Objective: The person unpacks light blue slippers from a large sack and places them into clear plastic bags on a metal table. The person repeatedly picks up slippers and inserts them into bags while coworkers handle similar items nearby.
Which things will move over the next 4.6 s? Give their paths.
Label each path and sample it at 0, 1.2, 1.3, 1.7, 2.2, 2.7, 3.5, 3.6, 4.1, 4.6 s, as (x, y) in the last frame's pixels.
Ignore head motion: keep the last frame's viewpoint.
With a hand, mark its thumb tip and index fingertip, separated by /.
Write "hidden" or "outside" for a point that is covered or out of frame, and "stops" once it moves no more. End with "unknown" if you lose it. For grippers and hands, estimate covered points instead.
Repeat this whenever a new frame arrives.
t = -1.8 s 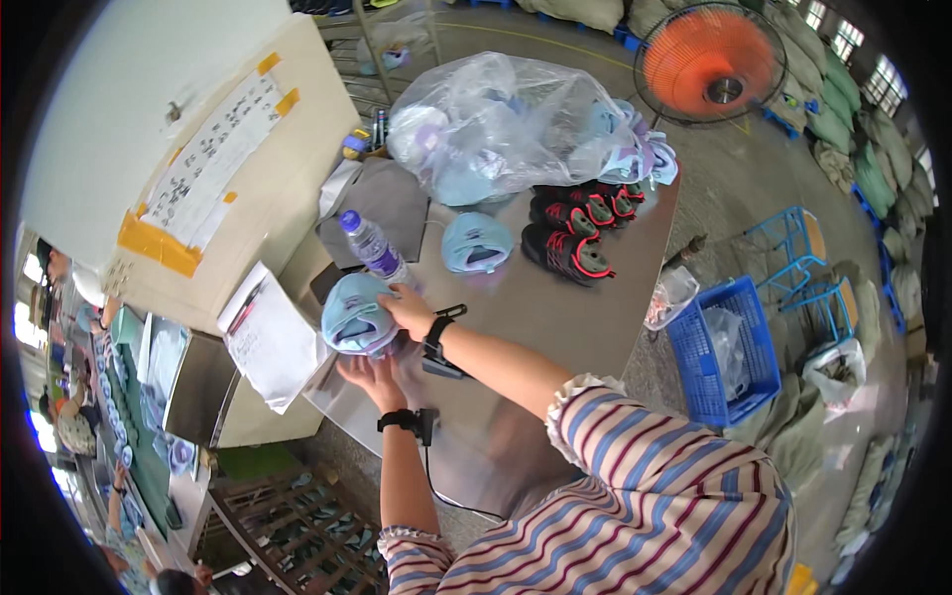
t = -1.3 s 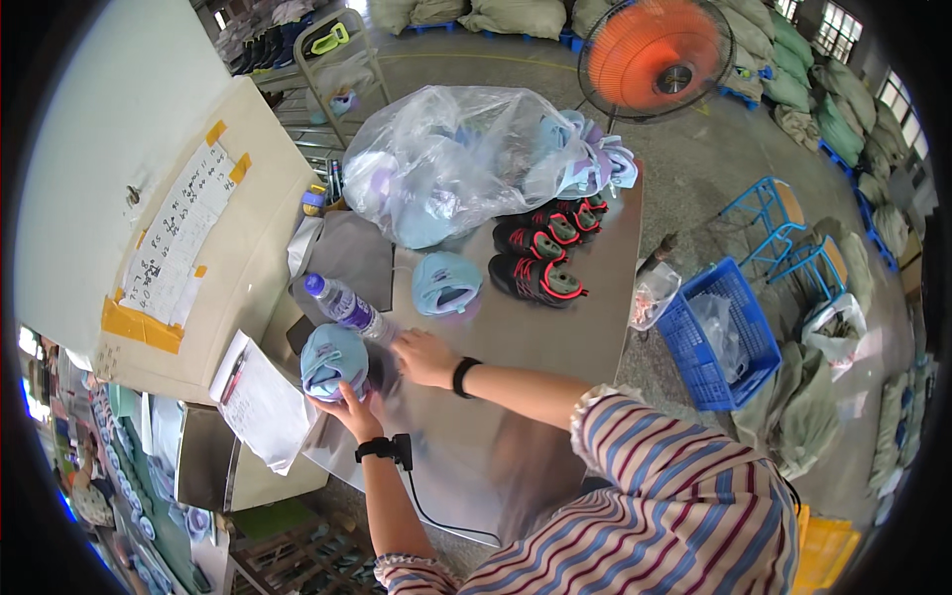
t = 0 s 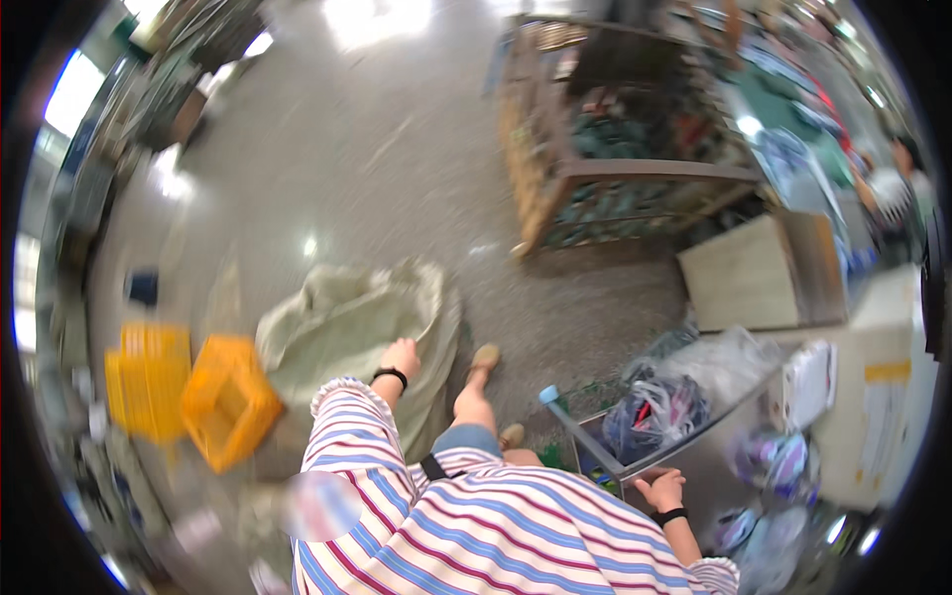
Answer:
large green woven sack: (361, 339) (353, 337) (353, 338) (338, 356) (352, 369) (352, 370) (350, 370) (349, 367) (343, 367) (356, 354)
knotted clear bag of shoe uppers: hidden hidden hidden hidden hidden (406, 386) (411, 399) (407, 393) (381, 319) (471, 373)
clear plastic bag of shoe uppers: hidden hidden hidden hidden hidden hidden (319, 406) (319, 406) (319, 406) (326, 375)
left hand: (411, 356)/(410, 348) (388, 340)/(387, 330) (390, 361)/(389, 354) (348, 457)/(352, 455) (403, 438)/(395, 427) (357, 407)/(347, 390) (319, 421)/(311, 425) (331, 408)/(319, 409) (297, 389)/(292, 393) (348, 386)/(346, 382)
right hand: (634, 484)/(678, 471) (481, 435)/(483, 410) (476, 432)/(474, 408) (388, 401)/(366, 387) (464, 441)/(470, 437) (445, 384)/(437, 378) (429, 391)/(429, 389) (419, 378)/(417, 377) (411, 324)/(408, 326) (501, 363)/(497, 366)

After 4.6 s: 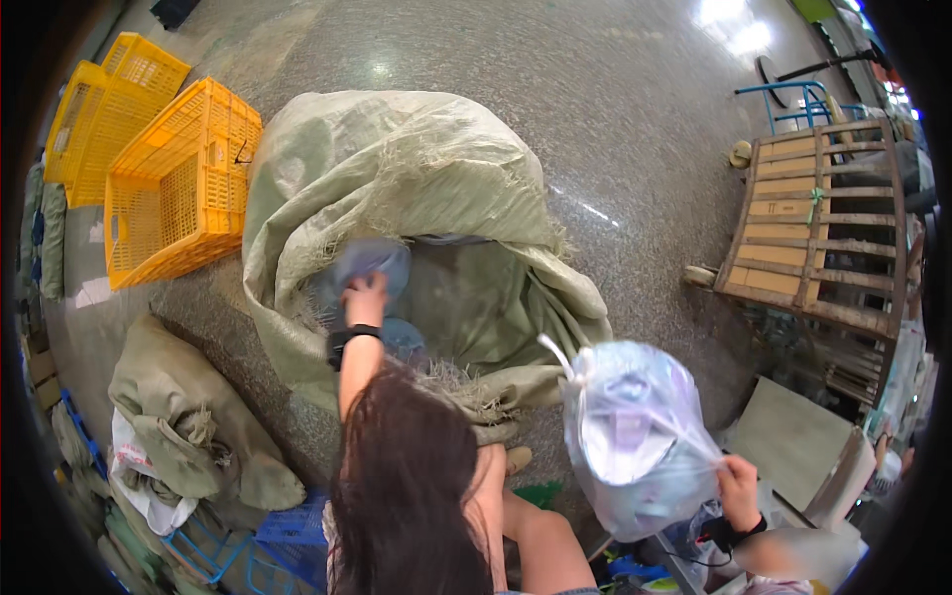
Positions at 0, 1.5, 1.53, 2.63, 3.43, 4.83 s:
knotted clear bag of shoe uppers: (637, 436) hidden hidden hidden hidden (853, 453)

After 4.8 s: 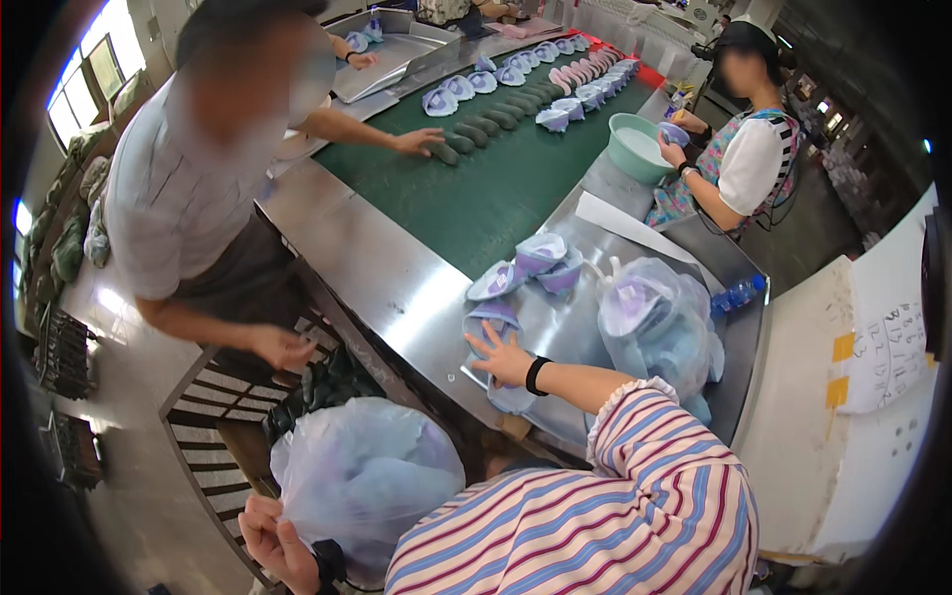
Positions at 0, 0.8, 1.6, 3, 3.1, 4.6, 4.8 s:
clear plastic bag of shoe uppers: (367, 483) (441, 398) (528, 353) (508, 335) (524, 322) (495, 384) (492, 388)
blue and purple shoe upper: (491, 323) (524, 234) stops
blue and purple shoe upper: (561, 271) (562, 219) (566, 191) stops
blue and purple shoe upper: (510, 393) (559, 271) (570, 228) stops
left hand: (283, 517)/(279, 526) (350, 454)/(337, 465) (498, 321)/(485, 320) (471, 399)/(424, 345) (466, 381)/(423, 335) (528, 374)/(523, 354) (544, 329)/(532, 323)
right hand: (503, 380)/(476, 364) (537, 282)/(546, 243) (517, 272)/(509, 246) (568, 273)/(568, 269) (580, 259)/(580, 257) (538, 399)/(542, 372) (558, 357)/(554, 345)

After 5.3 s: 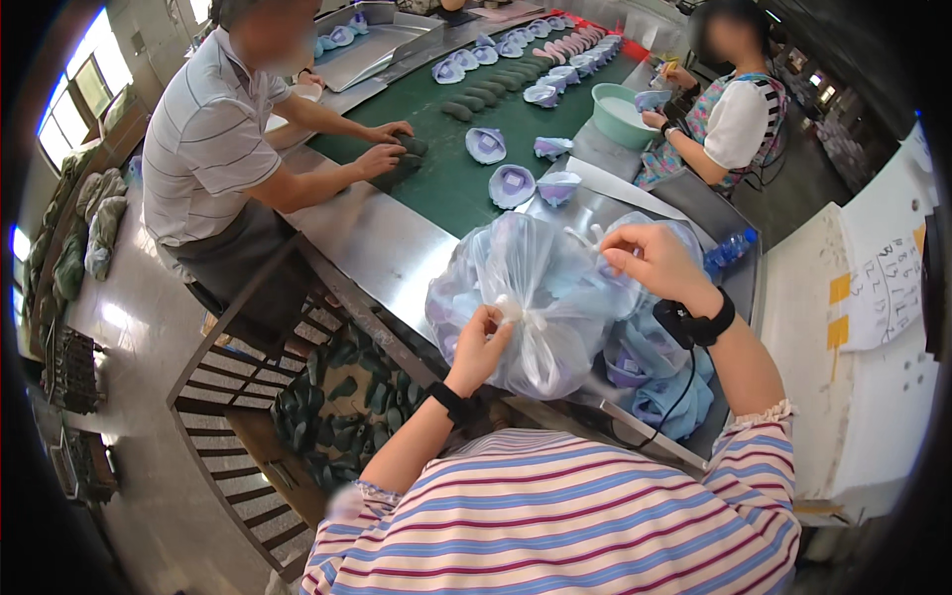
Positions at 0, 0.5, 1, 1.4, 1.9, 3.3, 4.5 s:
clear plastic bag of shoe uppers: (524, 305) (526, 304) (519, 308) (534, 297) (535, 237) (537, 275) (514, 294)
stack of blue uppers with purple lining: hidden hidden hidden hidden hidden (566, 272) (558, 295)
left hand: (508, 326)/(503, 322) (505, 318)/(496, 306) (543, 305)/(534, 286) (551, 289)/(541, 272) (401, 190)/(386, 200) (529, 330)/(533, 318) (557, 341)/(550, 288)
right hand: (604, 264)/(604, 262) (569, 307)/(576, 305) (647, 226)/(656, 230) (598, 324)/(589, 286) (627, 157)/(621, 147) (606, 285)/(594, 267) (557, 262)/(549, 242)

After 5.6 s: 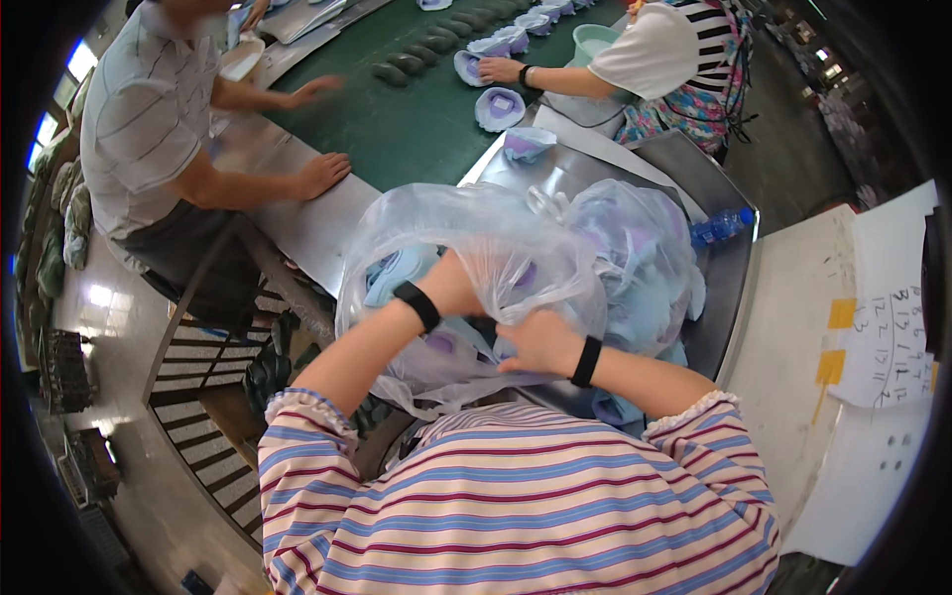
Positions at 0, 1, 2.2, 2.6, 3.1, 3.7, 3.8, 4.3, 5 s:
stack of blue uppers with purple lining: (521, 283) (568, 258) (577, 288) (579, 278) (594, 271) (587, 287) (591, 297) (601, 303) (618, 243)
stack of blue uppers with purple lining: hidden (468, 266) hidden hidden (520, 262) (489, 254) (497, 257) (490, 252) (496, 241)
left hand: (500, 297)/(517, 263) (518, 323)/(536, 289) (495, 358)/(507, 329) (506, 336)/(516, 290) (503, 297)/(510, 286) (499, 303)/(498, 280) (511, 313)/(515, 290) (509, 298)/(512, 284) (461, 281)/(456, 259)
right hand: (502, 373)/(508, 334) (604, 240)/(596, 210) (629, 265)/(607, 253) (628, 262)/(606, 247) (639, 262)/(613, 249) (637, 267)/(612, 254) (641, 272)/(617, 259) (653, 282)/(624, 264) (660, 248)/(631, 231)

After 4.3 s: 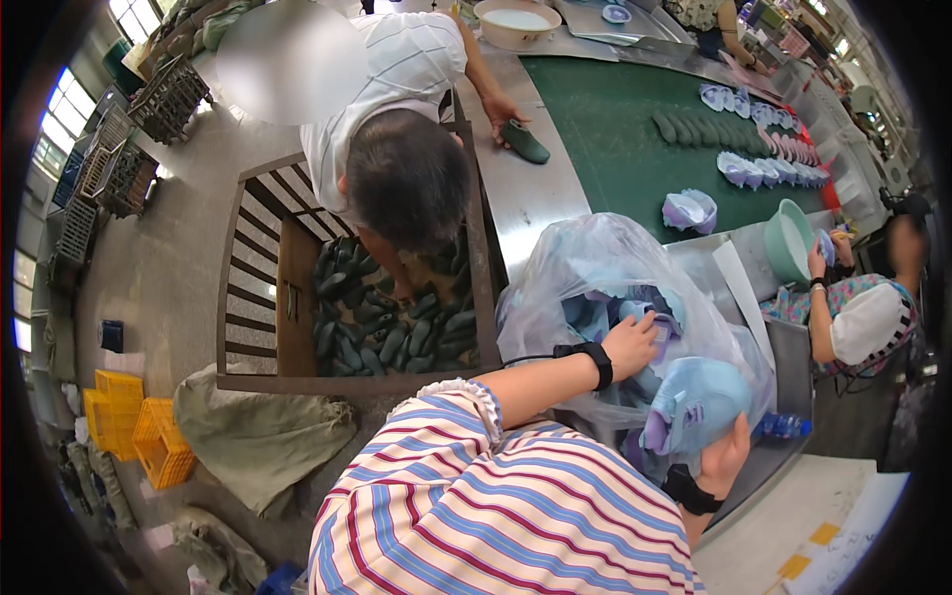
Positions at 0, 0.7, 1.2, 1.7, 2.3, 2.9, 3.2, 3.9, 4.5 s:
stack of blue uppers with purple lining: (699, 406) (735, 374) (720, 406) (761, 382) (655, 361) (668, 380) (754, 367) (759, 301) (759, 301)
stack of blue uppers with purple lining: (643, 315) (671, 309) (648, 327) (644, 313) (631, 307) (630, 290) (594, 271) (651, 273) (646, 274)
left hand: (634, 358)/(645, 349) (643, 314)/(645, 298) (649, 315)/(646, 293) (647, 296)/(645, 280) (619, 335)/(629, 285) (612, 325)/(637, 274) (595, 293)/(588, 228) (637, 301)/(664, 243) (615, 297)/(602, 246)
right hand: (745, 413)/(733, 389) (759, 396)/(751, 371) (769, 382)/(753, 369) (785, 395)/(791, 355) (677, 360)/(681, 342) (685, 397)/(700, 379) (778, 378)/(779, 370) (684, 297)/(704, 242) (663, 383)/(706, 333)

